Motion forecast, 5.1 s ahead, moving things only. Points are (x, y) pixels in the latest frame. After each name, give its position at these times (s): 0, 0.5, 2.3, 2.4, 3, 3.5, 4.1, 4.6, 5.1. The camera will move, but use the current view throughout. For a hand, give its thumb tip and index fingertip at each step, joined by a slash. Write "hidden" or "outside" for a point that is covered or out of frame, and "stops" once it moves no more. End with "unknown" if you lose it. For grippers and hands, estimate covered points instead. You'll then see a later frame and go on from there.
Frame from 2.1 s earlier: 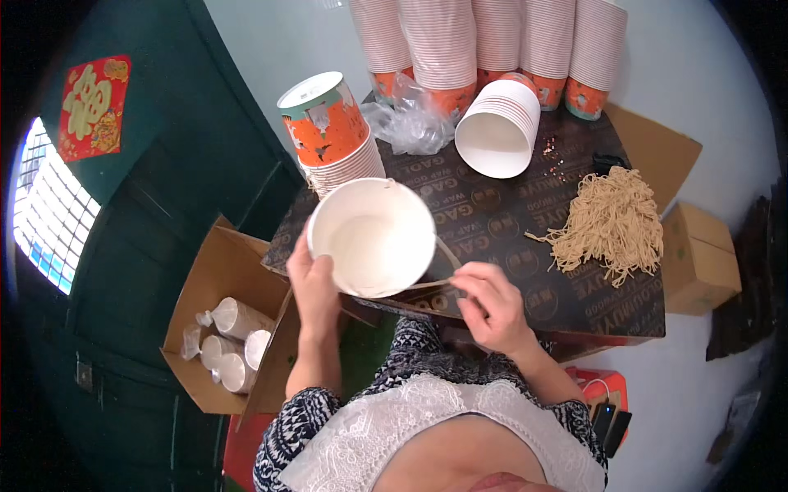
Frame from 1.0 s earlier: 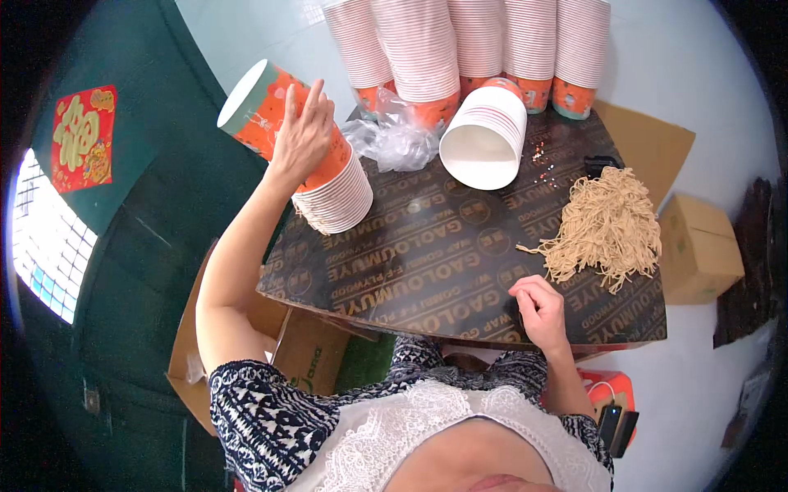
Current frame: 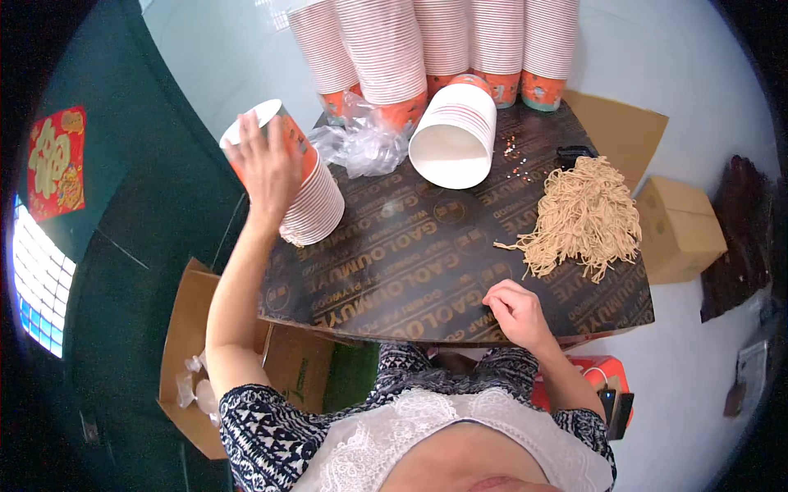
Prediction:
orange paper bucket with white interior: (449, 153) (454, 154) (433, 176) (432, 179) (396, 265) (401, 266) stops
tan twine string: hidden hidden hidden hidden hidden (522, 261) (480, 296) (477, 326) (494, 306)
left hand: (291, 144)/(276, 119) (444, 127)/(448, 117) (411, 150)/(413, 144) (409, 151)/(412, 145) (370, 229)/(373, 222) (353, 207)/(348, 209) (427, 328)/(410, 333) (425, 340)/(419, 342) (332, 281)/(346, 264)
right hand: (493, 299)/(490, 301) (488, 302)/(486, 305) (483, 306)/(485, 306) (483, 305)/(485, 306) (535, 271)/(533, 266) (521, 277)/(523, 273) (445, 321)/(452, 317) (431, 347)/(435, 337) (467, 324)/(468, 325)

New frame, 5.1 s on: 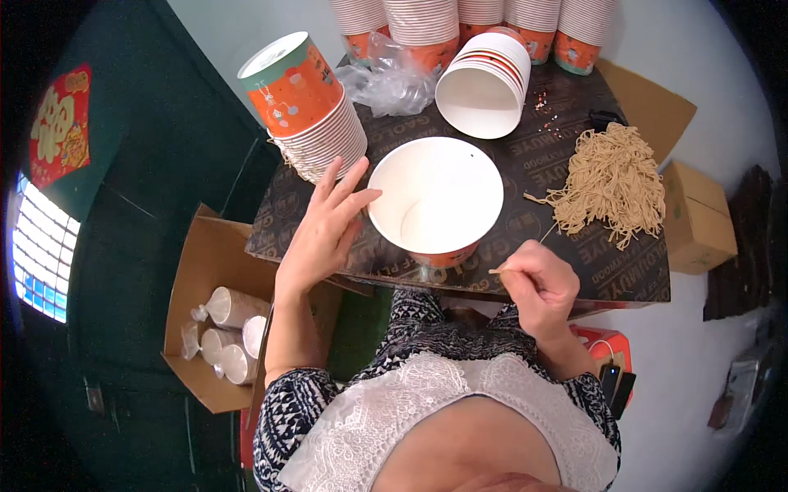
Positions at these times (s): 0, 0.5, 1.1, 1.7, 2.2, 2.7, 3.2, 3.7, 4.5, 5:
orange paper bucket with white interior: (436, 200) (465, 203) (469, 193) (467, 191) (484, 205) stops
tan twine string: (532, 253) (509, 204) (500, 199) (510, 220) (474, 265) hidden hidden hidden hidden hidden
left hand: (357, 216)/(375, 197) (422, 205)/(433, 203) (451, 208)/(449, 197) (456, 255)/(450, 252) (463, 271)/(460, 270) stops
right hand: (502, 270)/(504, 271) (507, 205)/(511, 202) (499, 202)/(505, 197) (513, 221)/(513, 209) (490, 267)/(488, 262) (489, 269)/(491, 268) stops

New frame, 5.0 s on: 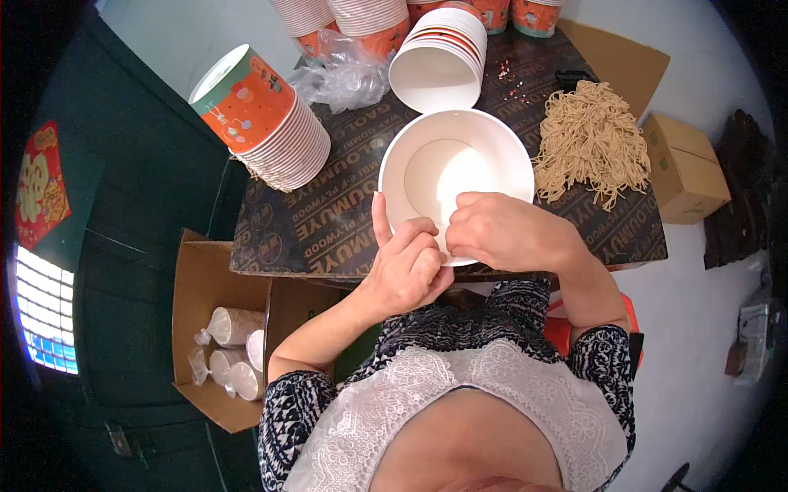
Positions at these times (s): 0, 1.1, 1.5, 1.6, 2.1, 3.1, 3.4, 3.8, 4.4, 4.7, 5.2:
orange paper bucket with white interior: (456, 186) (455, 190) (430, 182) (420, 179) (410, 181) (408, 167) (395, 163) stops
tan twine string: hidden hidden (497, 238) (506, 228) (497, 245) (485, 249) (491, 240) (502, 215) (488, 221) (486, 226) (499, 218)
left hand: (441, 256)/(434, 261) (440, 259)/(435, 263) (432, 254)/(425, 255) (430, 250)/(422, 253) (433, 249)/(426, 249) (417, 239)/(424, 225) (409, 203)/(412, 196) (418, 219)/(424, 205) (482, 256)/(477, 247) (466, 248)/(463, 248) (435, 228)/(431, 231)
right hand: (461, 254)/(469, 251) (460, 258)/(465, 252) (474, 253)/(487, 255) (479, 259)/(494, 268) (449, 234)/(442, 243) (461, 214)/(451, 226) (480, 196)/(455, 196) (527, 175)/(456, 174) (544, 175)/(472, 153) (488, 192)/(464, 180) (455, 233)/(460, 229)

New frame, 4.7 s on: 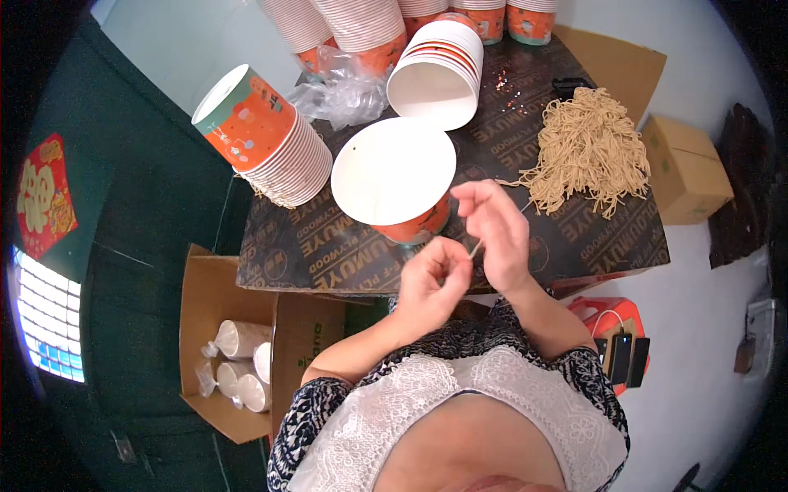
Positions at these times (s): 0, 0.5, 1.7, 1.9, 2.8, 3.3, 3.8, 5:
tan twine string: (485, 240) (497, 232) (499, 226) (499, 224) (507, 223) (486, 216) (454, 197) (463, 187)
left hand: (466, 262)/(463, 262) (435, 243)/(431, 246) (403, 174)/(405, 177) (406, 175)/(409, 177) (429, 197)/(430, 200) (430, 185)/(423, 195) (440, 188)/(441, 192) (449, 199)/(445, 200)
right hand: (485, 207)/(462, 195) (454, 247)/(459, 244) (448, 209)/(458, 212) (447, 208)/(457, 211) (442, 203)/(449, 204) (449, 213)/(451, 211) (457, 199)/(455, 205) (472, 197)/(470, 195)

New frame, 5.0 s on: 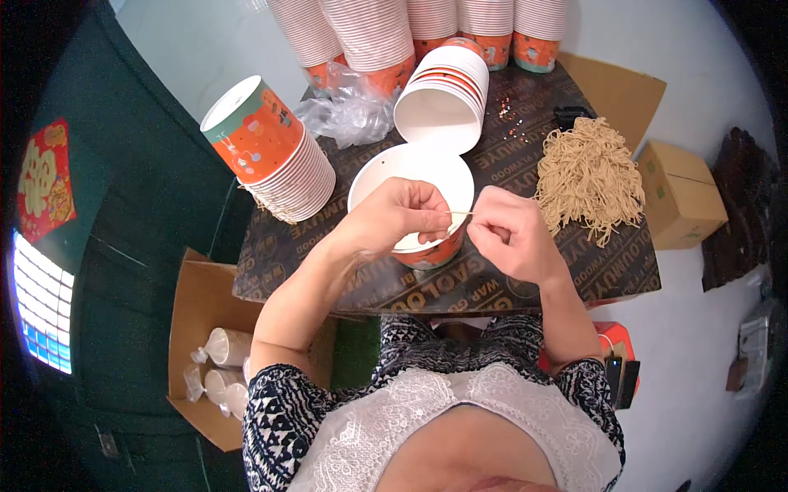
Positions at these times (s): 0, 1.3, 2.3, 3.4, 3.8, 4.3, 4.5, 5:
tan twine string: (465, 214) (466, 208) (453, 199) (456, 232) stops
left hand: (451, 225)/(446, 226) (450, 225)/(442, 220) (436, 224)/(439, 208) (431, 214)/(426, 219) (429, 214)/(422, 218) (436, 231)/(438, 224) (440, 231)/(443, 227) (444, 235)/(439, 230)
right hand: (473, 224)/(471, 223) (462, 237)/(467, 231) (462, 216)/(454, 202) (457, 251)/(462, 248) (460, 247)/(463, 242) (461, 233)/(461, 230) (459, 226)/(454, 229) (457, 225)/(453, 230)

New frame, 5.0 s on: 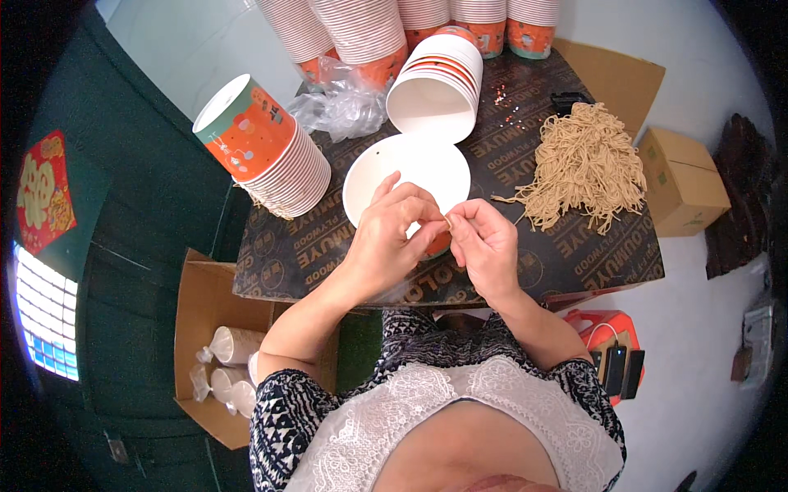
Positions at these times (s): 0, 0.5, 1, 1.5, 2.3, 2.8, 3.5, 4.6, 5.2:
orange paper bucket with white interior: (408, 192) (408, 192) (408, 192) (408, 192) (385, 193) (384, 200) (390, 201) (374, 210) (384, 213)
tan twine string: (449, 225) (453, 233) (457, 237) (465, 247) (474, 209) (453, 211) (476, 205) (442, 215) (453, 208)
left hand: (437, 227)/(431, 222) (439, 233)/(431, 226) (423, 225)/(421, 224) (415, 220)/(413, 220) (337, 229)/(342, 219) (438, 225)/(450, 187) (458, 294)/(457, 297) (372, 253)/(370, 247) (396, 262)/(389, 257)
right hand: (450, 216)/(446, 221) (459, 216)/(443, 231) (465, 236)/(456, 221) (483, 256)/(484, 258) (506, 239)/(507, 245) (480, 233)/(470, 243) (485, 219)/(479, 200) (443, 262)/(444, 259) (444, 263)/(451, 264)

